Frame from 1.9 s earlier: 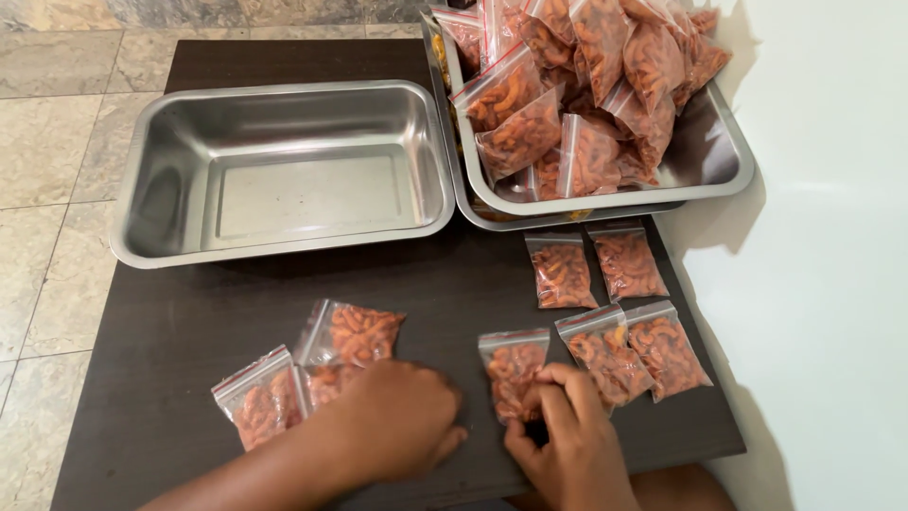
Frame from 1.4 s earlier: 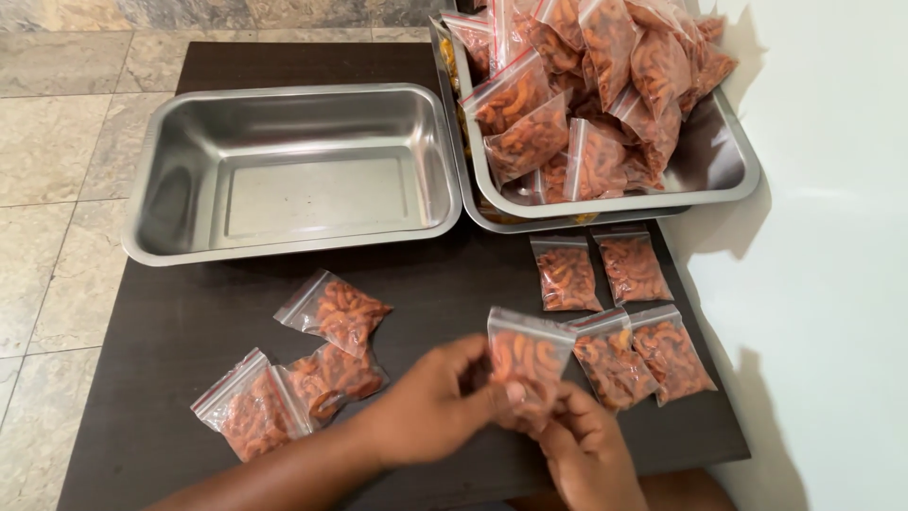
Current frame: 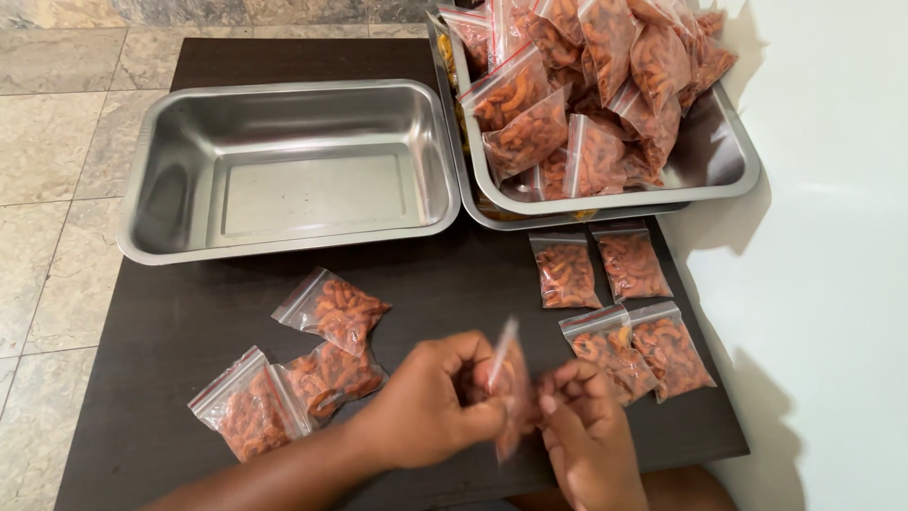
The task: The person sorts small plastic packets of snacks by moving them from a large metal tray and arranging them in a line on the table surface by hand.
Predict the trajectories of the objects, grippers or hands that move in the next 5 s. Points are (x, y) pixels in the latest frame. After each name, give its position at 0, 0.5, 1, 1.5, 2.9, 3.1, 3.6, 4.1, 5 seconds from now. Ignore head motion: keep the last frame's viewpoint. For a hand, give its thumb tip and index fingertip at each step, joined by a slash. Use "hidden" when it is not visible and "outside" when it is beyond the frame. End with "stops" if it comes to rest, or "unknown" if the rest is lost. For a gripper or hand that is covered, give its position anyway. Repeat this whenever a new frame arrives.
small zip packet of orange snacks: (509, 390) (538, 372) (534, 367) (517, 388) (508, 304) (499, 292) stops
small zip packet of orange snacks: (335, 311) (335, 311) (335, 311) (335, 311) (335, 311) (335, 311) (446, 353) (550, 392) (504, 378)
left hand: (498, 405)/(488, 392) (513, 387)/(499, 317) (535, 431)/(530, 398) (505, 384)/(492, 387) (487, 348)/(456, 256) (457, 338)/(436, 310) (391, 327)/(394, 293) (533, 440)/(525, 386) (528, 404)/(508, 399)
right hand: (547, 399)/(557, 382) (544, 402)/(541, 365) (543, 424)/(536, 369) (546, 408)/(520, 391) (530, 409)/(576, 331) (504, 425)/(514, 365) (487, 444)/(483, 389) (544, 404)/(555, 372) (541, 441)/(520, 396)

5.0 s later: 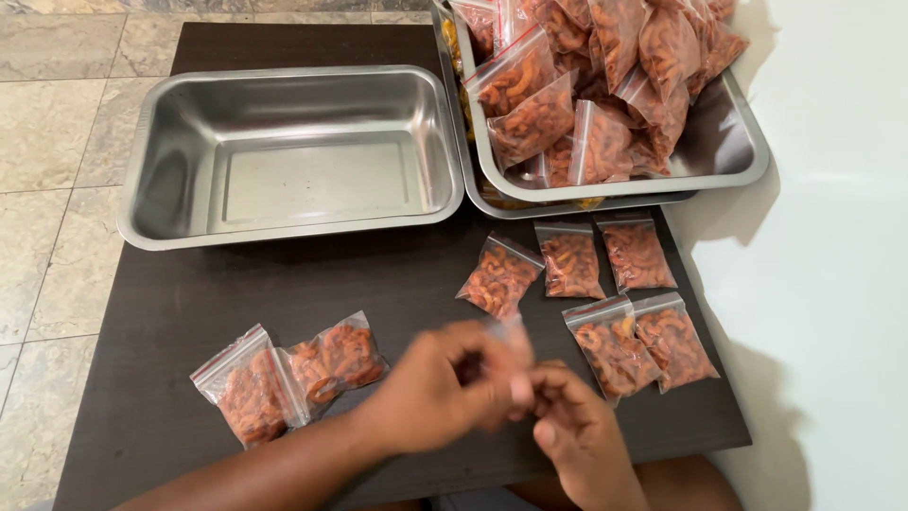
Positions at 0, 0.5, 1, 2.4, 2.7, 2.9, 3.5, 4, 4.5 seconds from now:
small zip packet of orange snacks: (505, 362) (541, 390) (569, 365) (551, 354) stops
small zip packet of orange snacks: (335, 359) (335, 359) (335, 359) hidden (350, 401) (330, 380) (539, 421) (524, 380) (506, 383)
left hand: (529, 390)/(509, 385) (526, 402)/(509, 395) (519, 413)/(551, 375) (363, 376)/(365, 324) (380, 400)/(378, 330) (333, 379)/(314, 328) (513, 422)/(538, 404) (508, 422)/(521, 392) (501, 394)/(500, 395)
right hand: (541, 427)/(520, 383) (552, 401)/(526, 387) (541, 404)/(534, 366) (507, 409)/(524, 370) (496, 423)/(511, 389) (438, 483)/(451, 434) (550, 458)/(492, 455) (525, 416)/(528, 421) (520, 401)/(538, 366)

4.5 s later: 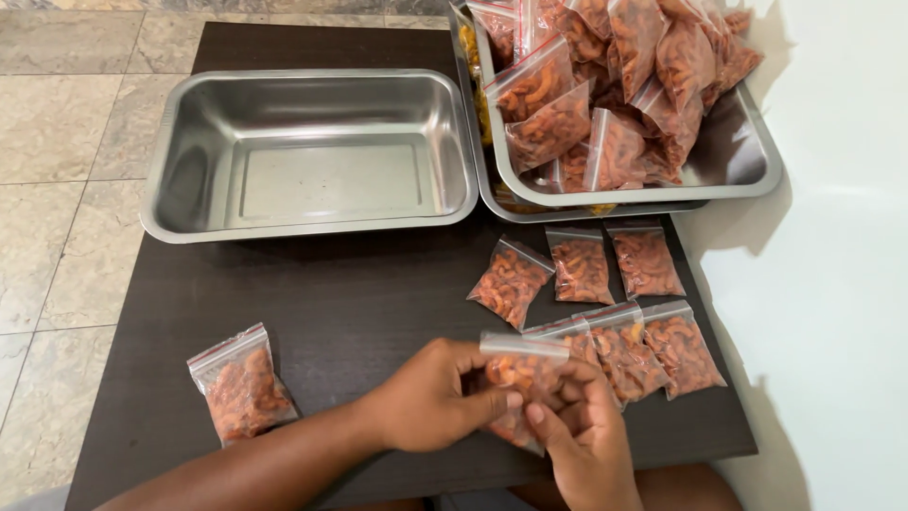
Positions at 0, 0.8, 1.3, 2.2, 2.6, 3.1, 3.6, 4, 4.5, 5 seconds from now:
small zip packet of orange snacks: (521, 387) (506, 386) (484, 432) (506, 419) (503, 363) (445, 307) (416, 293) stops
small zip packet of orange snacks: (241, 386) (241, 386) (241, 386) (241, 386) (241, 386) (241, 386) (267, 383) (463, 408) (512, 389) (503, 401)
left hand: (517, 398)/(516, 399) (510, 375)/(507, 395) (512, 391)/(517, 367) (517, 412)/(480, 410) (505, 351)/(502, 339) (445, 313)/(439, 266) (306, 416)/(253, 342) (483, 420)/(460, 403) (516, 390)/(516, 384) (489, 358)/(497, 379)
right hand: (533, 406)/(550, 371) (540, 421)/(515, 381) (529, 418)/(515, 412) (537, 413)/(526, 424) (521, 414)/(504, 416) (494, 434)/(493, 445) (491, 437)/(489, 441) (511, 450)/(488, 414) (521, 410)/(532, 385) (506, 423)/(516, 398)

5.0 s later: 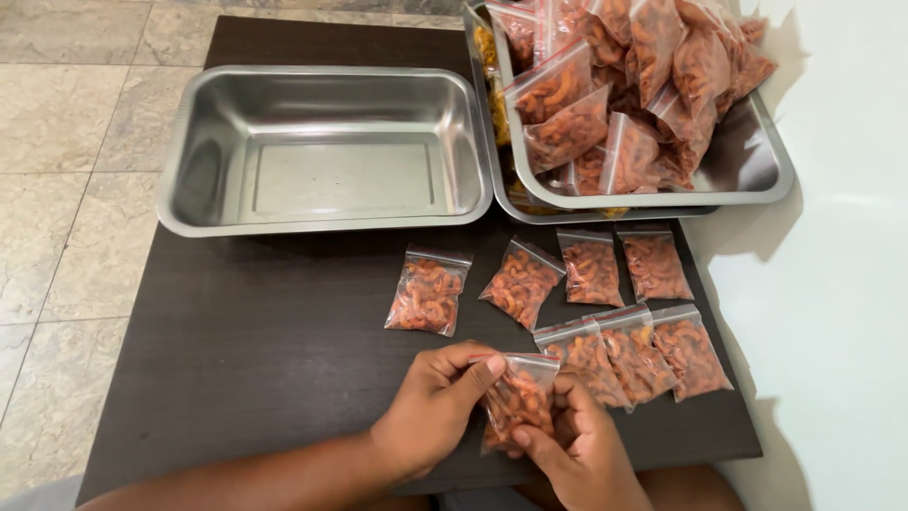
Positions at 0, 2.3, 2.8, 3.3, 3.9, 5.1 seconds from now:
small zip packet of orange snacks: (428, 291) (428, 291) (405, 294) (456, 335) (482, 356) (450, 342)
small zip packet of orange snacks: (518, 402) (499, 369) hidden hidden (510, 377) (510, 377)
right hand: (518, 424)/(527, 399) (476, 399)/(477, 412) (396, 355)/(397, 313) (457, 352)/(456, 337) (527, 336)/(514, 342) (555, 346)/(557, 340)

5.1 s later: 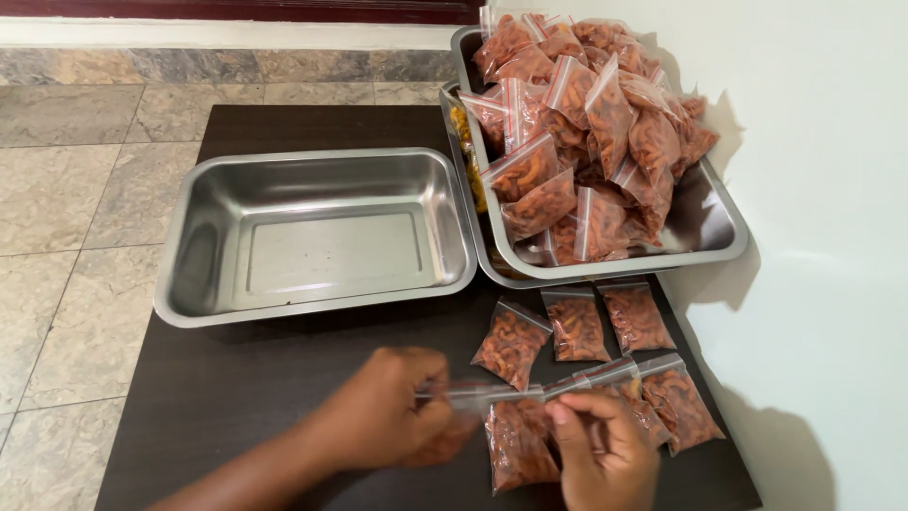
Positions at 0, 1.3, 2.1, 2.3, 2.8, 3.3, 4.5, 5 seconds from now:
small zip packet of orange snacks: (511, 343) (511, 343) (511, 343) (511, 343) (511, 343) (482, 352) (469, 423) (514, 463)
small zip packet of orange snacks: (450, 423) (296, 372) stops
small zip packet of orange snacks: (521, 441) (491, 462) (469, 417) (410, 346) (361, 371) (333, 392) stops
left hand: (441, 406)/(432, 411) (490, 435)/(472, 446) (444, 396)/(442, 383) (455, 399)/(459, 369) (456, 413)/(448, 355) (506, 434)/(507, 370) (464, 389)/(452, 399) (499, 434)/(501, 406)
right hand: (551, 413)/(552, 407) (516, 423)/(506, 426) (523, 425)/(520, 419) (519, 427)/(512, 424) (475, 439)/(492, 382) (466, 454)/(464, 433) (534, 423)/(528, 417) (516, 442)/(506, 439)

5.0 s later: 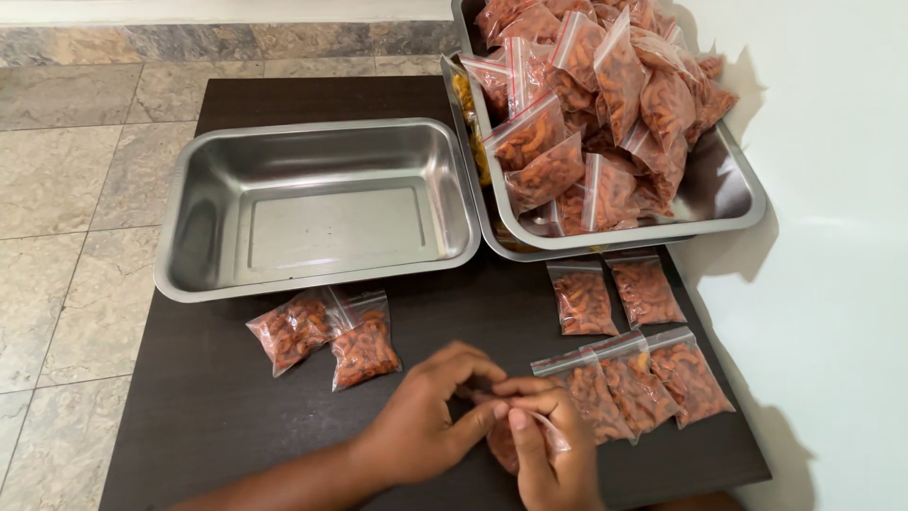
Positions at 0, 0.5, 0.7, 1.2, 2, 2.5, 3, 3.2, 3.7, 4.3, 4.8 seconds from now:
small zip packet of orange snacks: (518, 430) (484, 356) (479, 343) (372, 331) (379, 336) stops
small zip packet of orange snacks: (586, 396) (586, 396) (569, 386) (540, 380) (520, 420) (533, 424) (479, 358) (446, 337) (406, 330) stops
small zip packet of orange snacks: (636, 382) (636, 382) (636, 382) (636, 382) (636, 382) (636, 382) (627, 369) (601, 368) (529, 423) (525, 416) (542, 449)
left hand: (502, 403)/(504, 375) (469, 358)/(473, 320) (492, 426)/(522, 377) (444, 379)/(436, 357) (495, 413)/(484, 421) (503, 412)/(506, 380) (482, 372)/(486, 335) (469, 386)/(465, 366) (511, 428)/(521, 388) (496, 404)/(486, 412) (509, 426)/(515, 389)
right hand: (519, 411)/(510, 408) (579, 396)/(578, 385) (538, 421)/(566, 376) (545, 400)/(531, 392) (543, 393)/(535, 395) (528, 407)/(525, 398) (594, 386)/(613, 360) (578, 397)/(583, 365) (521, 417)/(516, 414) (544, 398)/(553, 375) (531, 425)/(502, 375)

